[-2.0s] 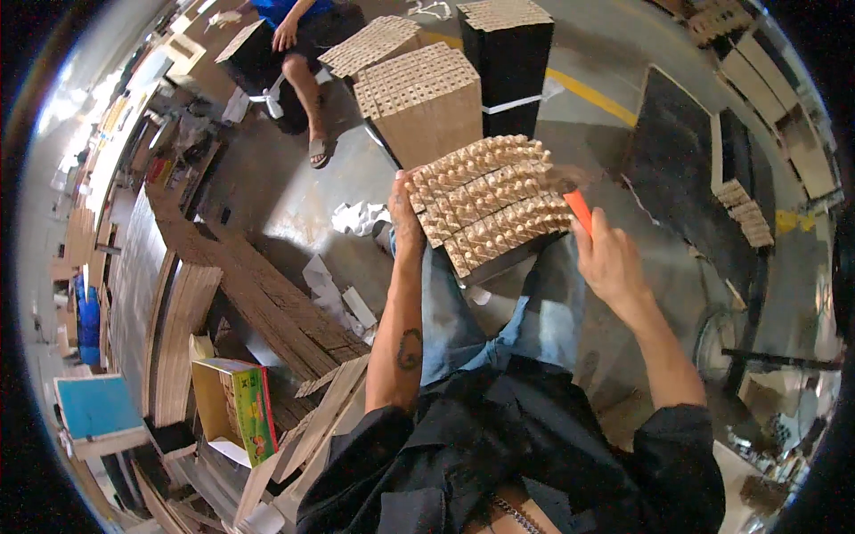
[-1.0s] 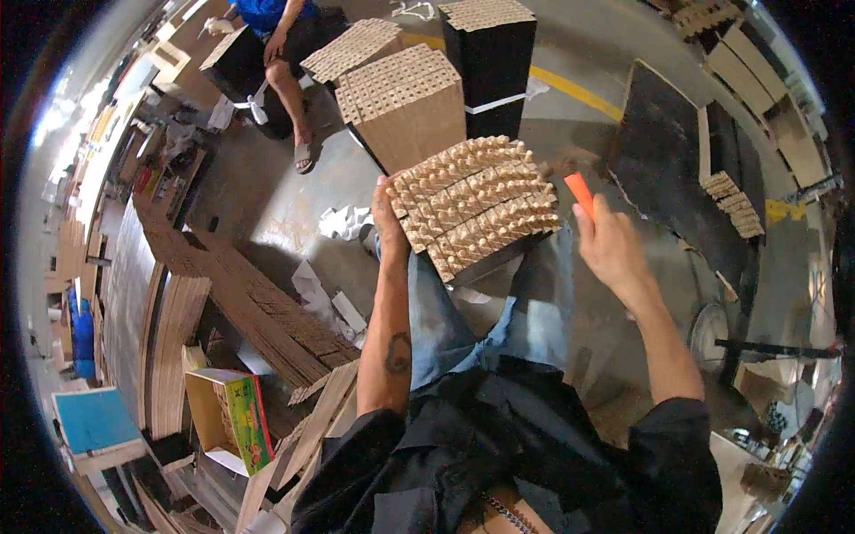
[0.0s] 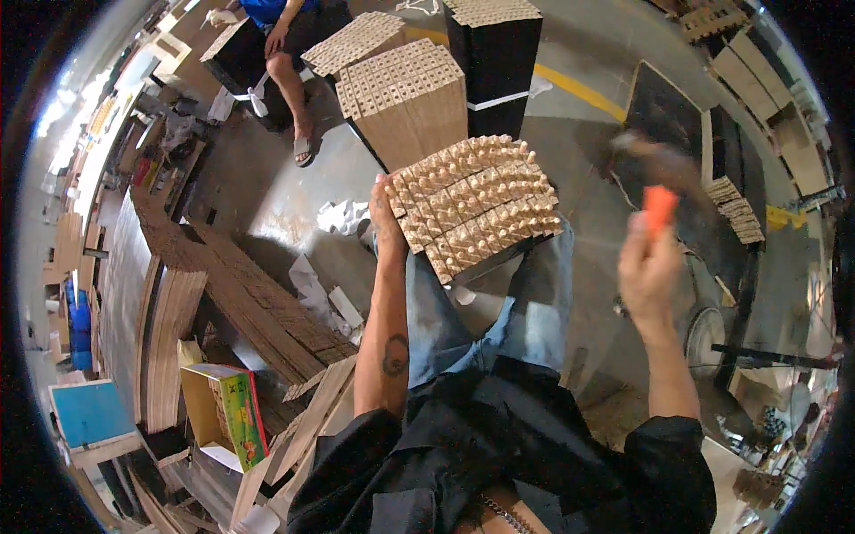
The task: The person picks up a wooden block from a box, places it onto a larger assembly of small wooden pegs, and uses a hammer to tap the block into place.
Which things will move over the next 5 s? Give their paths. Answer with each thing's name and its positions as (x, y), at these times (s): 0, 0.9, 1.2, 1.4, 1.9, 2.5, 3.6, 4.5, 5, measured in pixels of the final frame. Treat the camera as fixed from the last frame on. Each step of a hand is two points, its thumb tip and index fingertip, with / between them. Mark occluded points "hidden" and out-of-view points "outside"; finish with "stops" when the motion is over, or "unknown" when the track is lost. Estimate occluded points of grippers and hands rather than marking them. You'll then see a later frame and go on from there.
claw hammer with orange and black handle: (657, 210) (600, 156) (578, 181) (613, 180) (629, 213) (634, 139) (592, 138) (416, 226) (420, 225)
left hand: (376, 176)/(401, 173) (409, 174)/(391, 159) (512, 228)/(500, 178) (498, 253)/(486, 193) (486, 269)/(466, 201) (522, 241)/(511, 179) (505, 241)/(496, 185) (388, 198)/(433, 204) (393, 198)/(440, 205)
right hand: (635, 219)/(635, 225) (588, 185)/(597, 196) (570, 194)/(585, 202) (601, 193)/(605, 213) (625, 228)/(627, 243) (604, 155)/(614, 170) (575, 158)/(591, 172) (550, 184)/(538, 157) (555, 183)/(529, 164)

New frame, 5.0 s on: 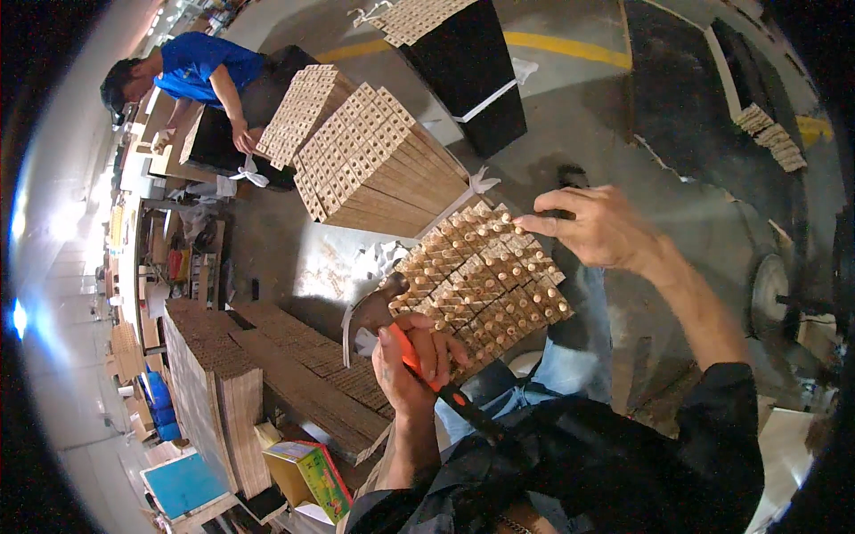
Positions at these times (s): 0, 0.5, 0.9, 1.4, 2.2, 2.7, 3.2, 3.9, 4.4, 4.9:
claw hammer with orange and black handle: (407, 354) (408, 355) (412, 358) (391, 358) (371, 329) (384, 324) (420, 353) (408, 353) (415, 355) (418, 354)
left hand: (373, 334)/(426, 320) (374, 334)/(426, 321) (378, 339)/(430, 321) (340, 315)/(378, 298) (339, 287)/(359, 259) (354, 279)/(379, 255) (383, 318)/(428, 309) (390, 339)/(444, 317) (399, 329)/(452, 315) (398, 330)/(446, 315)
right hand: (564, 228)/(524, 220) (560, 241)/(530, 226) (572, 227)/(549, 221) (688, 320)/(706, 292) (652, 470)/(646, 488) (687, 470)/(685, 476) (662, 316)/(666, 318) (541, 224)/(510, 209) (533, 203)/(512, 212) (535, 173)/(512, 204)

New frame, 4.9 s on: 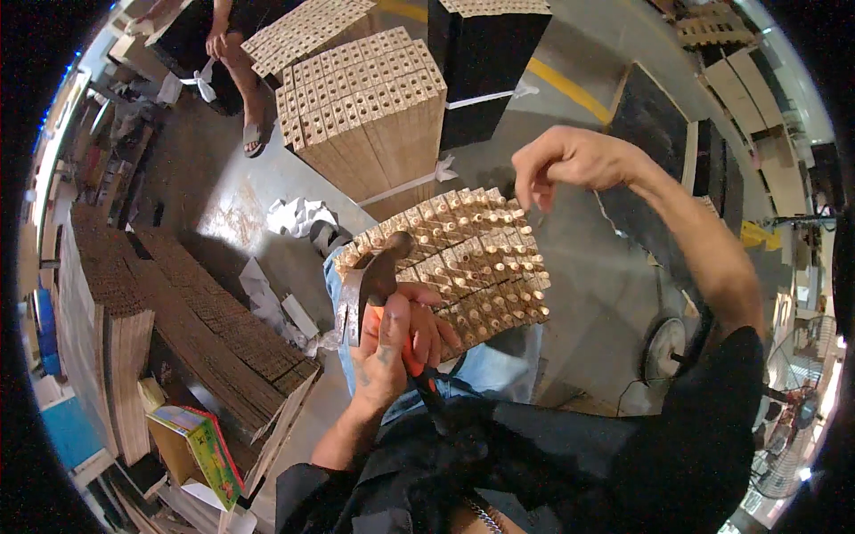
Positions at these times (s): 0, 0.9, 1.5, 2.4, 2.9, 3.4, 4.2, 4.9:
claw hammer with orange and black handle: (399, 336) (373, 322) (360, 324) (538, 417) (596, 369) (605, 358) (609, 359) (650, 331)
left hand: (388, 303)/(434, 297) (359, 261)/(388, 250) (370, 268)/(393, 245) (540, 407)/(557, 365) (505, 233)/(501, 203) (495, 234)/(500, 208) (477, 257)/(496, 207) (371, 295)/(365, 295)
right hand: (553, 186)/(523, 205) (563, 441)/(585, 444) (542, 482)/(544, 480) (559, 410)/(537, 397) (586, 377)/(575, 376) (599, 363)/(589, 366) (602, 362)/(594, 366) (635, 341)/(617, 326)

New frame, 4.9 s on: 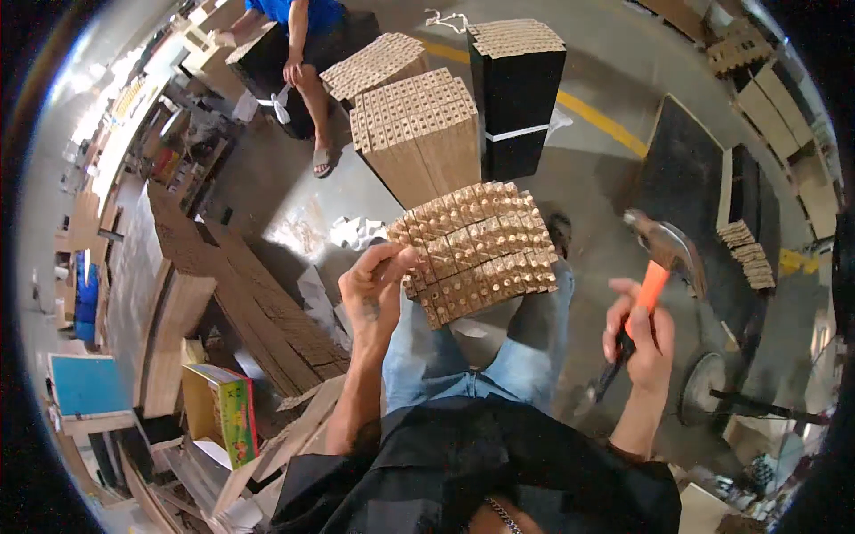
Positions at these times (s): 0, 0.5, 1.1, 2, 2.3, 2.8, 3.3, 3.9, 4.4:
claw hammer with orange and black handle: (649, 291) (642, 216) (594, 213) (556, 214) (552, 216) (602, 179) (545, 207) (538, 199) (553, 157)
left hand: (410, 252)/(405, 254) (388, 238)/(372, 223) (396, 239)/(391, 221) stops
right hand: (635, 300)/(619, 290) (616, 225)/(621, 222) (581, 223)/(595, 235) (553, 223)/(573, 228) (547, 227)/(570, 234) (581, 195)/(593, 210) (544, 219)/(566, 225) (539, 200)/(562, 210) (535, 187)/(556, 191)

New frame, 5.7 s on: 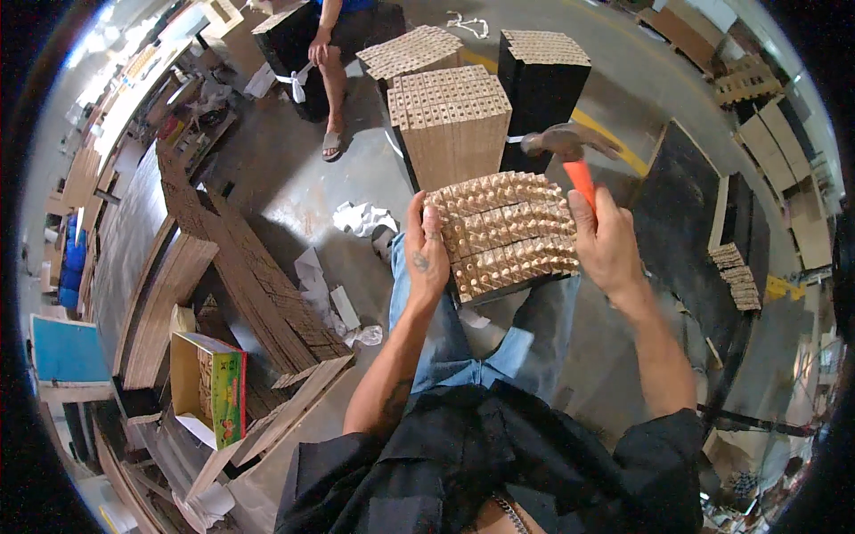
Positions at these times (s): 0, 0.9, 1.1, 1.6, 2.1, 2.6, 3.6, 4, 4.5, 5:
claw hammer with orange and black handle: (580, 180) (534, 182) (541, 203) (542, 177) (520, 192) (535, 184) (519, 170) (523, 185) (479, 187) (492, 168)
left hand: (430, 209)/(424, 193) (430, 209)/(420, 194) (434, 207)/(426, 193) (431, 209)/(423, 195) (427, 241)/(429, 221) (438, 242)/(427, 224) (452, 242)/(426, 217) stops
right hand: (572, 196)/(584, 207) (537, 193)/(555, 200) (553, 202)/(567, 214) (537, 188)/(554, 200) (520, 208)/(539, 212) (531, 199)/(549, 212) (510, 194)/(527, 206) (502, 212)/(519, 220) (477, 200)/(502, 206) (479, 188)/(497, 193)

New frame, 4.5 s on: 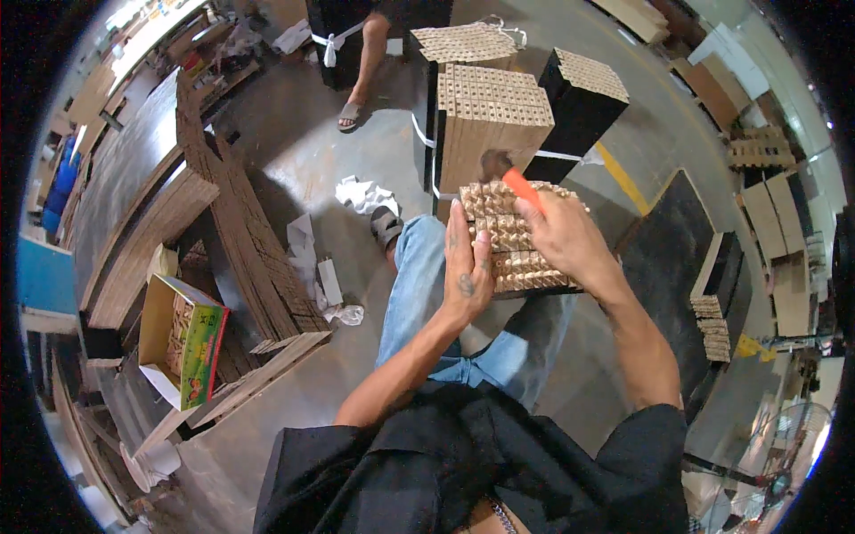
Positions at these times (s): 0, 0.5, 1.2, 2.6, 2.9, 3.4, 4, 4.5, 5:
claw hammer with orange and black handle: (522, 190) (547, 175) (556, 179) (533, 214) (539, 212) (633, 268) (597, 385) (558, 484) hidden
right hand: (520, 202)/(538, 213) (533, 191)/(542, 200) (554, 190)/(552, 202) (533, 230)/(547, 234) (542, 229)/(553, 231) (625, 277)/(616, 290) (591, 385)/(580, 391) (558, 479)/(555, 478) (551, 519)/(550, 525)

